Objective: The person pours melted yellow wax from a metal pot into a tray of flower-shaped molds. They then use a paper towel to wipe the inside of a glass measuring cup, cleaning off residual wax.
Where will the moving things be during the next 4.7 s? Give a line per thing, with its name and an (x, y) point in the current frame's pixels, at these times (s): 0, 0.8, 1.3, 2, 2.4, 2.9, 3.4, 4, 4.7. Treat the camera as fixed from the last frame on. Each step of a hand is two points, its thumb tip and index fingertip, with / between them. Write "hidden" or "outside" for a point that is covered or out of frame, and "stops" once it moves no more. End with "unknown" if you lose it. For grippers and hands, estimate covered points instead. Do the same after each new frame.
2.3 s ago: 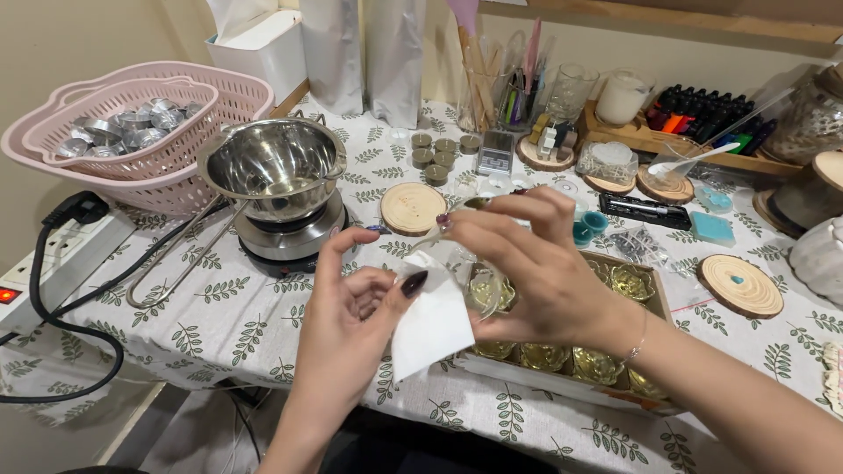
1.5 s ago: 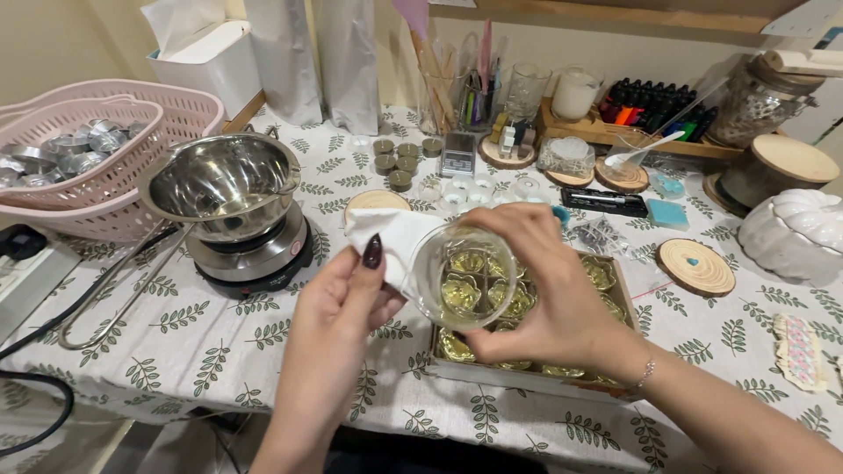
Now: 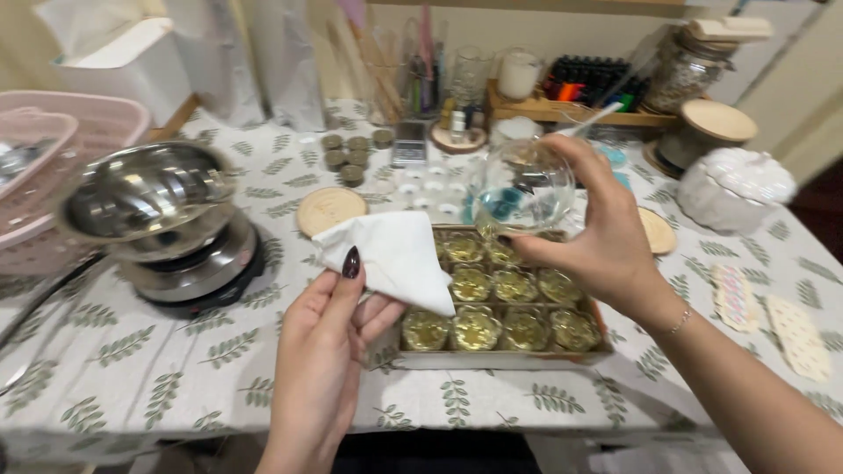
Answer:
clear glass measuring beaker: (524, 192) (677, 284) (646, 285) stops
white paper towel: (393, 258) (612, 281) outside outside outside hidden hidden hidden hidden
white paper towel: (92, 24) (92, 24) (92, 24) (92, 24) (92, 24) (92, 24) (92, 24) (92, 24) outside
left hand: (353, 268)/(380, 263) (584, 302)/(589, 274) outside outside outside (597, 393)/(578, 319) outside (37, 22)/(55, 11) outside
right hand: (515, 243)/(539, 147) (678, 302)/(739, 244) outside outside outside (750, 360)/(715, 303) (225, 50)/(205, 39) (229, 19)/(215, 33) (253, 14)/outside

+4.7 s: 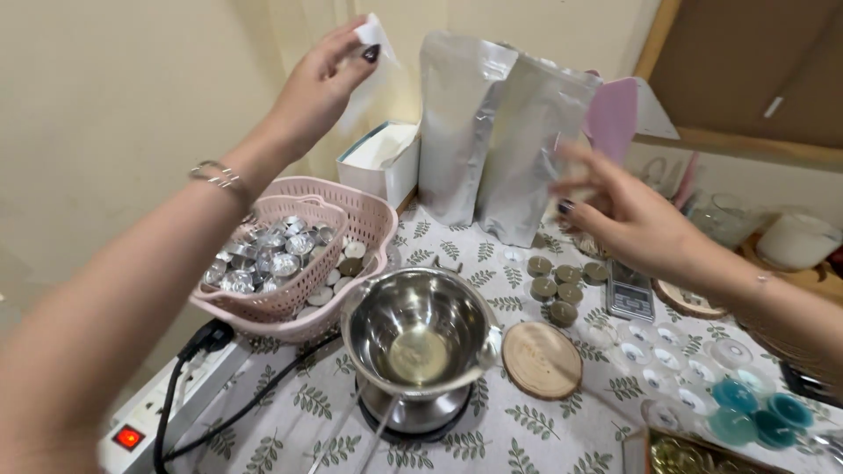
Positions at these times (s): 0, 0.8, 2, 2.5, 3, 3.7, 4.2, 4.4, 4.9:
white paper towel: (369, 68) (803, 351) outside outside outside hidden outside outside outside
left hand: (372, 62)/(372, 26) outside/(263, 433) (308, 438)/(257, 436) outside/(286, 429) outside outside outside outside outside
right hand: (567, 209)/(555, 145) (834, 324)/(787, 317) outside outside outside unknown

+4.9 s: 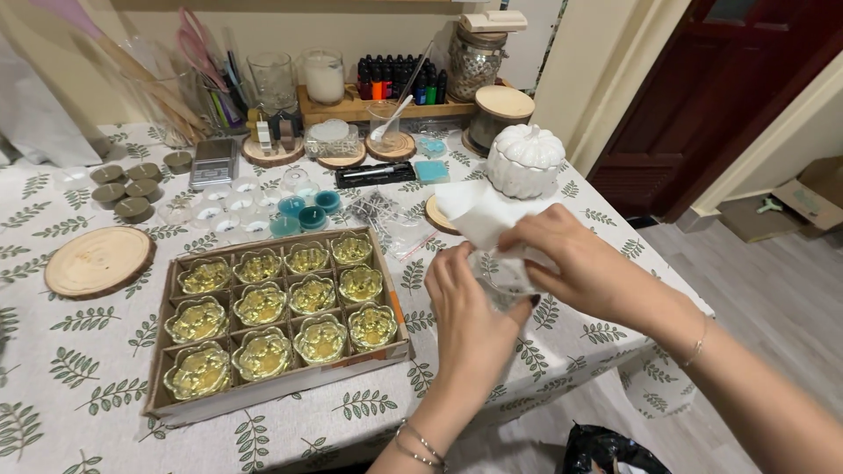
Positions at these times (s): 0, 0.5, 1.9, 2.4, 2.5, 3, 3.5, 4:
clear glass measuring beaker: (503, 267) (523, 294) (369, 102) (334, 105) (321, 89) (276, 112) (275, 83) (431, 162)
white paper towel: (490, 224) (527, 259) (363, 106) (294, 81) (280, 68) (259, 105) (239, 80) (428, 180)
left hand: (528, 303)/(468, 246) (560, 349)/(483, 247) outside outside outside outside unknown
right hand: (524, 273)/(505, 246) (548, 271)/(534, 258) (349, 120)/(347, 115) (249, 93)/(254, 97) (245, 96)/(251, 99) (248, 108)/(254, 112) (218, 77)/(231, 93) (423, 165)/(414, 167)

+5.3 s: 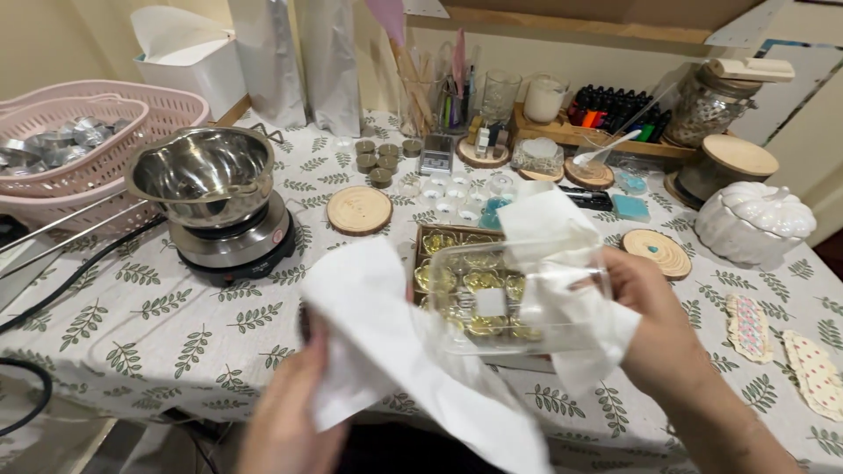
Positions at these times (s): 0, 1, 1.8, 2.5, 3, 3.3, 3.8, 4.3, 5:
clear glass measuring beaker: (516, 298) (387, 338) (403, 390) (473, 342) (624, 308) (764, 341) (758, 365) (744, 366) (758, 380)
white paper towel: (569, 287) (431, 288) (376, 333) (513, 313) (665, 301) (820, 348) (759, 332) (800, 335) (797, 369)
white paper towel: (402, 349) (344, 354) (365, 407) (357, 364) (625, 390) outside (639, 439) (655, 408) (689, 348)
left hand: (312, 335)/(347, 332) (303, 348)/(352, 309) (329, 365)/(409, 371) (373, 393)/(402, 354) (630, 457)/(620, 411) (635, 454)/outside (637, 473)/(646, 451) (644, 471)/(634, 408) (741, 441)/(687, 338)
right hand: (560, 298)/(544, 274) (443, 314)/(426, 287) (410, 332)/(382, 309) (502, 334)/(485, 305) (664, 334)/(652, 312) (824, 355)/(801, 334) (785, 347)/(776, 335) (830, 335)/(807, 308) (773, 401)/(768, 342)

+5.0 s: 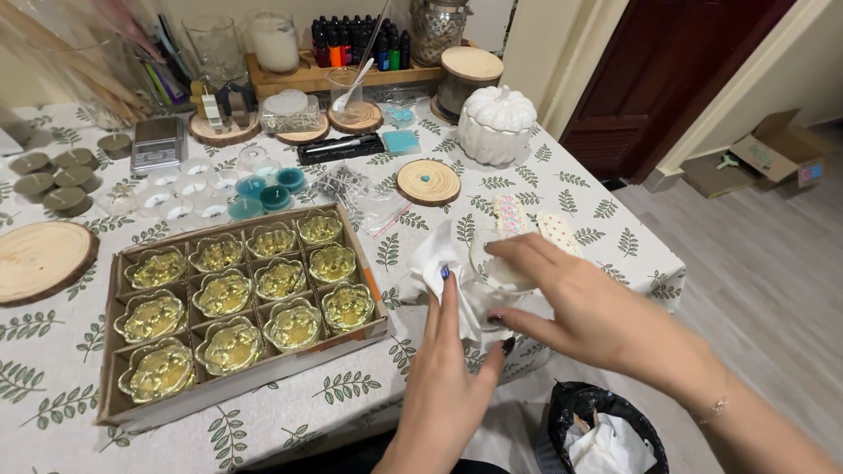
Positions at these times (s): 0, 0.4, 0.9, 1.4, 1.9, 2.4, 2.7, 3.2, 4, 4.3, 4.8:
clear glass measuring beaker: (498, 287) (494, 281) (496, 285) (509, 279) (499, 257) (462, 265) (457, 267) (516, 233) (503, 245) (512, 244) (472, 247)
white paper towel: (511, 270) (502, 272) (506, 287) (517, 252) hidden hidden hidden hidden (514, 222) (514, 229) (476, 251)
white paper towel: (448, 279) (456, 295) (460, 300) (479, 313) (482, 321) (432, 283) (435, 281) (483, 307) (465, 302) (440, 314) (448, 334)
left hand: (500, 346)/(443, 270) (505, 358)/(414, 273) (495, 353)/(418, 281) (474, 342)/(447, 295) (426, 307)/(466, 285) (418, 313)/(462, 281) (410, 307)/(467, 268) (431, 282)/(465, 258) (439, 268)/(426, 236) (392, 280)/(371, 239) (394, 295)/(378, 255)
right hand: (500, 308)/(490, 253) (491, 299)/(489, 253) (505, 318)/(495, 265) (529, 284)/(532, 245) (535, 313)/(538, 268) (494, 329)/(493, 283) (492, 329)/(488, 281) (540, 292)/(538, 252) (526, 274)/(515, 253) (525, 273)/(508, 236) (475, 257)/(473, 224)

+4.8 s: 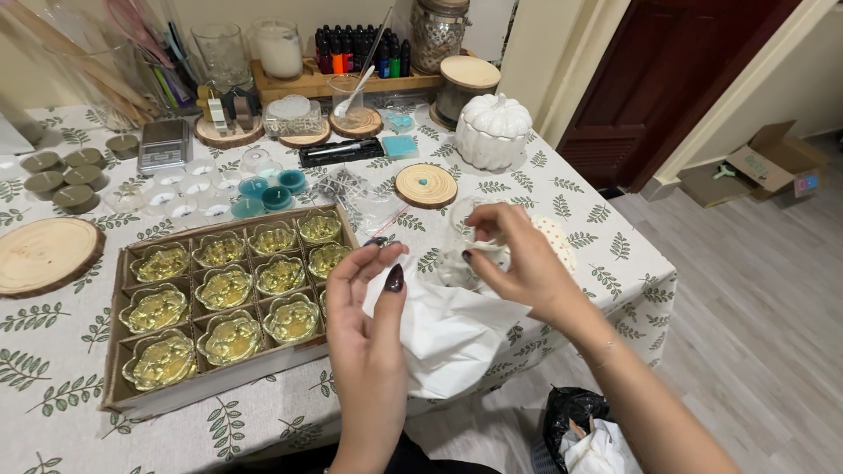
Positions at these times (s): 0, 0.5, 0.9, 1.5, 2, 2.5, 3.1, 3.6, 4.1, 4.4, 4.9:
clear glass measuring beaker: (469, 244) (445, 241) stops
white paper towel: (474, 250) (449, 238) (564, 218) (496, 243) (496, 243) (496, 243) (496, 243) (496, 243) (496, 243) (496, 243) hidden
white paper towel: (445, 329) (440, 326) (439, 320) (422, 322) (485, 302) (450, 315) (458, 345) (433, 366) (420, 349) (433, 397) (443, 377)
left hand: (394, 291)/(379, 252) (386, 299)/(371, 258) (370, 315)/(363, 252) (365, 311)/(368, 234) (432, 335)/(455, 325) (405, 351)/(398, 308) (320, 376)/(363, 317) (408, 372)/(419, 349) (354, 352)/(379, 336) (391, 361)/(417, 344) (404, 381)/(421, 364)
right hand: (472, 257)/(471, 224) (470, 245)/(458, 220) (586, 221)/(598, 198) (453, 337)/(454, 291) (555, 287)/(513, 234) (516, 293)/(500, 278) (516, 323)/(520, 337) (497, 301)/(464, 255) (449, 330)/(435, 324) (479, 361)/(444, 375) (459, 262)/(452, 188)

